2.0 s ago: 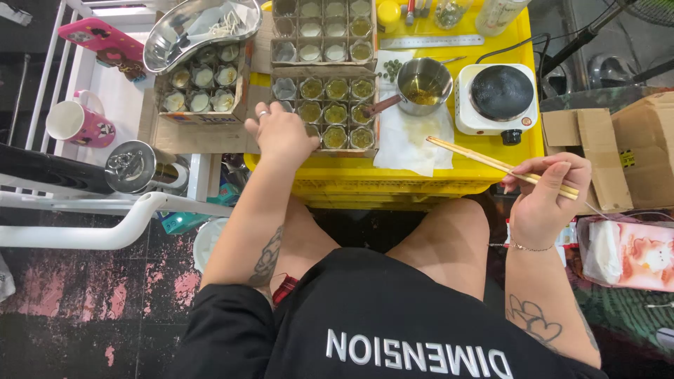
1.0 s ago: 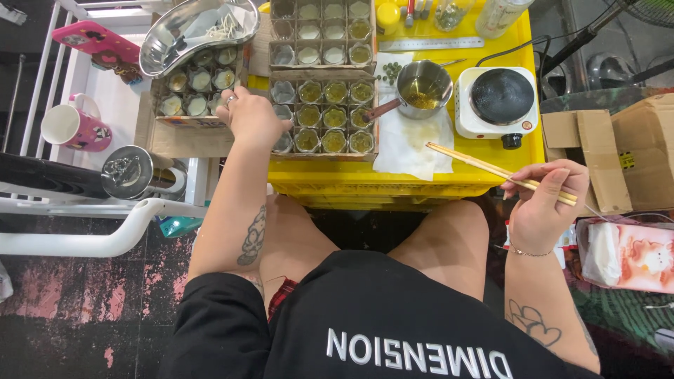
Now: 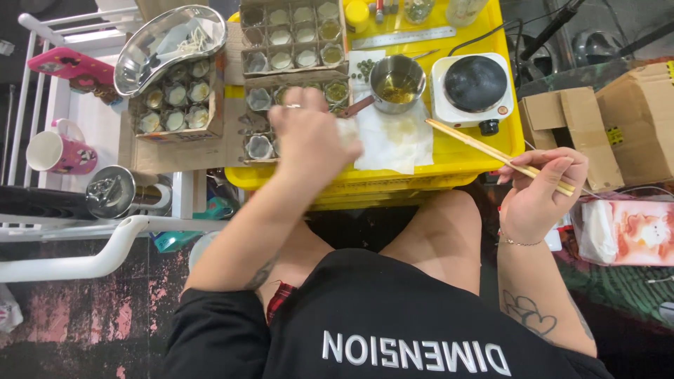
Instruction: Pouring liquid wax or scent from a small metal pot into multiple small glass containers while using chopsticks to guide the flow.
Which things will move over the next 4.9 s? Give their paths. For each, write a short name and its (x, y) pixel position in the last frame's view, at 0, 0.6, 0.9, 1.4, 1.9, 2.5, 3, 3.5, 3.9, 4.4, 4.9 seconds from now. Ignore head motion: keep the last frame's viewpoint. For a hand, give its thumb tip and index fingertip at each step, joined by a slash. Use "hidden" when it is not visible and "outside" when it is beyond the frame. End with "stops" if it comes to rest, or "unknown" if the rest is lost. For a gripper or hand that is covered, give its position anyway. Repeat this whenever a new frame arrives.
small metal pot with brown handle: (397, 83) (397, 83) (397, 83) (397, 83) (393, 78) (395, 68) (383, 85) (377, 111) (377, 116) stops
pair of wooden chopsticks: (500, 157) (494, 162) (497, 161) (495, 164) (496, 165) (504, 160) (465, 120) (423, 127) (442, 139) (424, 150) (440, 151)
small faceted glass container: (347, 133) (403, 126) (406, 126) (403, 141) stops
left hand: (355, 148)/(326, 128) (402, 148)/(382, 130) (400, 152)/(381, 133) (405, 143)/(375, 120) (374, 107)/(355, 111) (370, 102)/(358, 115) (352, 128)/(339, 136) (349, 157)/(336, 164) (348, 161)/(334, 168) stops
right hand: (566, 159)/(546, 160) (556, 170)/(533, 162) (558, 169)/(535, 162) (557, 171)/(533, 164) (560, 173)/(534, 167) (573, 173)/(546, 166) (509, 123)/(489, 122) (423, 125)/(423, 123) (449, 128)/(444, 126) (428, 151)/(429, 145) (458, 144)/(459, 135)

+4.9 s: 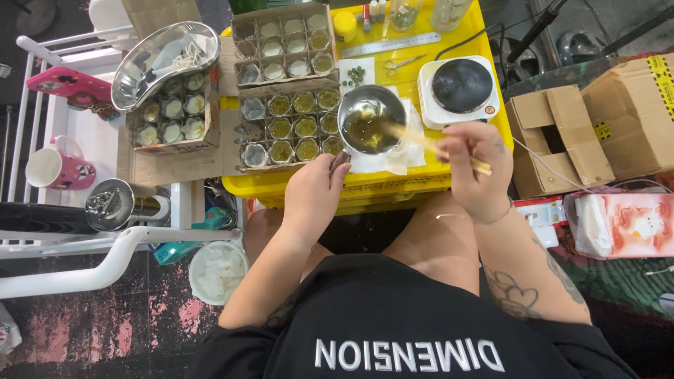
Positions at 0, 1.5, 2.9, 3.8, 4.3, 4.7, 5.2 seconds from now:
small metal pot with brown handle: (372, 120) (375, 107) (379, 103) (381, 99) (381, 98) (384, 97) (380, 87)
pair of wooden chopsticks: (436, 148) (442, 133) (444, 143) (446, 145) (445, 144) (452, 143) (468, 150)
left hand: (346, 164)/(335, 172) (350, 147)/(339, 150) (352, 146)/(342, 140) (354, 142)/(345, 133) (353, 142)/(343, 131) (354, 134)/(345, 135) (359, 110)/(348, 124)
right hand: (453, 141)/(453, 133) (463, 140)/(450, 132) (466, 153)/(458, 141) (469, 152)/(460, 143) (468, 151)/(460, 143) (487, 152)/(476, 142) (519, 159)/(504, 152)

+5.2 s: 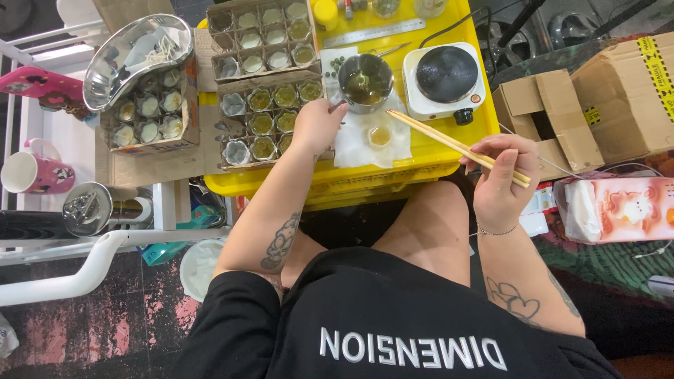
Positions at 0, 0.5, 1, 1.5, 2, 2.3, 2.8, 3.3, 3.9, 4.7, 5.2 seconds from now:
pair of wooden chopsticks: (458, 146) (458, 153) (455, 146) (416, 133) (415, 129) (414, 133) (418, 133) (420, 133) (421, 125) (416, 118) (411, 129)
left hand: (346, 106)/(336, 120) (355, 116)/(330, 106) (358, 142)/(342, 123) (394, 155)/(370, 126) (393, 149)/(371, 131) stops
right hand: (510, 155)/(495, 147) (506, 156)/(490, 150) (499, 141)/(483, 138) (419, 116)/(413, 119) (418, 108)/(412, 115) (417, 111)/(412, 120) (419, 110)/(412, 111) (423, 109)/(416, 109) (421, 100)/(416, 100) (409, 96)/(409, 96) (399, 111)/(400, 107)

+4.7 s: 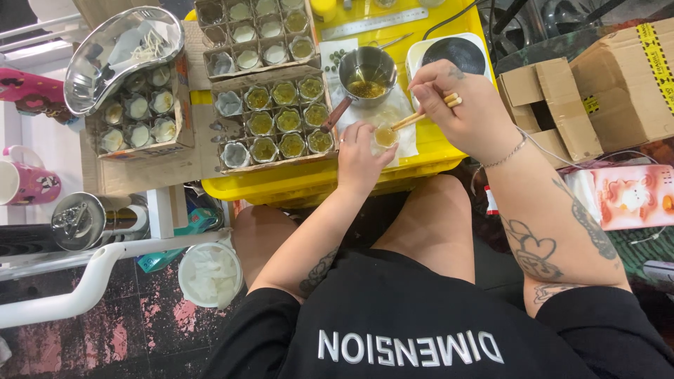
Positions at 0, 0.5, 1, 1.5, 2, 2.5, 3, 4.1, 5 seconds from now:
pair of wooden chopsticks: (424, 114) (418, 125) (418, 129) (418, 130) (413, 126) (415, 124) (416, 121) (415, 130) (418, 126)
right hand: (417, 91)/(416, 91) (406, 107)/(406, 103) (407, 114)/(409, 112) (407, 117)/(408, 115) (405, 117)/(406, 114) (407, 115)/(410, 112) (409, 108)/(411, 109) (404, 115)/(406, 112) (407, 110)/(410, 109)

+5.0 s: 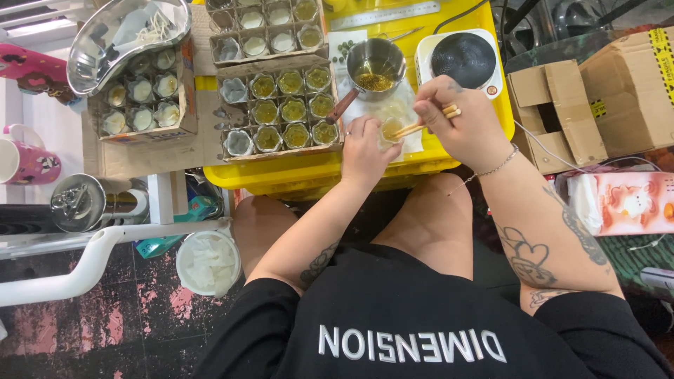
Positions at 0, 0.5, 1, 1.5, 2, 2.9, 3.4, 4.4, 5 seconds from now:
pair of wooden chopsticks: (425, 122) (419, 123) (420, 118) (424, 118) (431, 119) (431, 121) (431, 119) (429, 92) (431, 88)
right hand: (416, 106)/(418, 105) (407, 110)/(410, 107) (413, 109)/(415, 110) (415, 107)/(418, 104) (423, 101)/(427, 107) (423, 102)/(426, 109) (426, 95)/(429, 95) (426, 55)/(429, 56) (424, 51)/(428, 56)

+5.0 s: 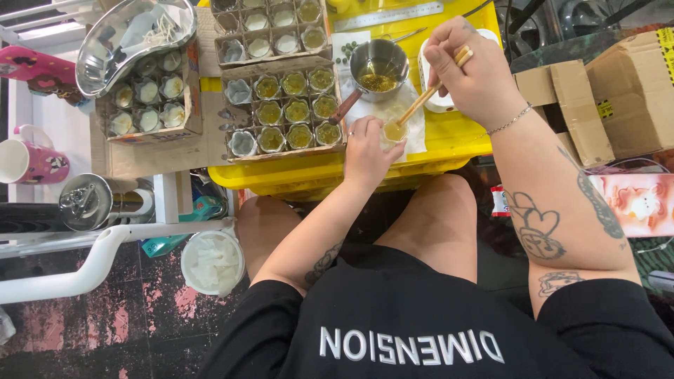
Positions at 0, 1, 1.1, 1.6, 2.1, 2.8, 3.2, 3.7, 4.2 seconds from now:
pair of wooden chopsticks: (434, 88) (423, 112) (431, 109) (437, 104) (429, 119) (429, 121) (437, 120) (440, 114) (434, 102)
right hand: (427, 51)/(431, 56) (417, 94)/(420, 96) (428, 83)/(431, 82) (443, 78)/(445, 73) (426, 105)/(432, 95) (427, 111)/(431, 100) (439, 98)/(441, 87) (442, 89)/(444, 78) (437, 72)/(436, 59)

